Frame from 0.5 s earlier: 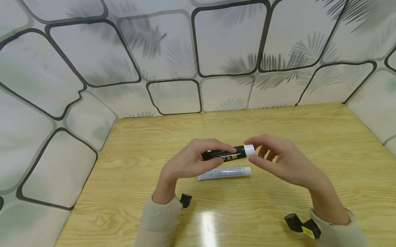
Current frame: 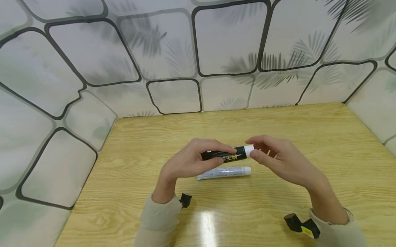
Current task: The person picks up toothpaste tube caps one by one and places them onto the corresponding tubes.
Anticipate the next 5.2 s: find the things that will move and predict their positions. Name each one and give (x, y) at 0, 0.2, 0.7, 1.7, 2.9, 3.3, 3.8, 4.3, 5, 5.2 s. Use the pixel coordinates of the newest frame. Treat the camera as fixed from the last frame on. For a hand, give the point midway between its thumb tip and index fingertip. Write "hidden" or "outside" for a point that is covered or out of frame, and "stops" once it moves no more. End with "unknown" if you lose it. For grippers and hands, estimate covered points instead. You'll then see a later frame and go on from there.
black toothpaste tube: (225, 155) (225, 156) (226, 159) (229, 163) (228, 164) (228, 162) (226, 157) (231, 152) (236, 138) (238, 140)
left hand: (228, 157) (228, 157) (228, 160) (234, 161) (235, 158) (234, 166) (232, 162) (228, 156) (214, 140) (218, 142)
right hand: (248, 150) (246, 152) (246, 155) (257, 154) (257, 155) (256, 156) (254, 151) (264, 145) (273, 138) (272, 136)

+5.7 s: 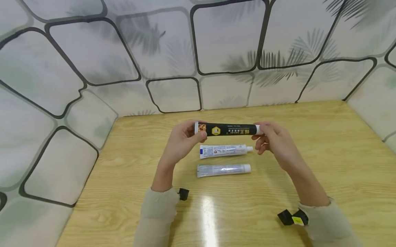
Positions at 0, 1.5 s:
white toothpaste cap: (259, 130) (244, 129)
right hand: (255, 126) (244, 131)

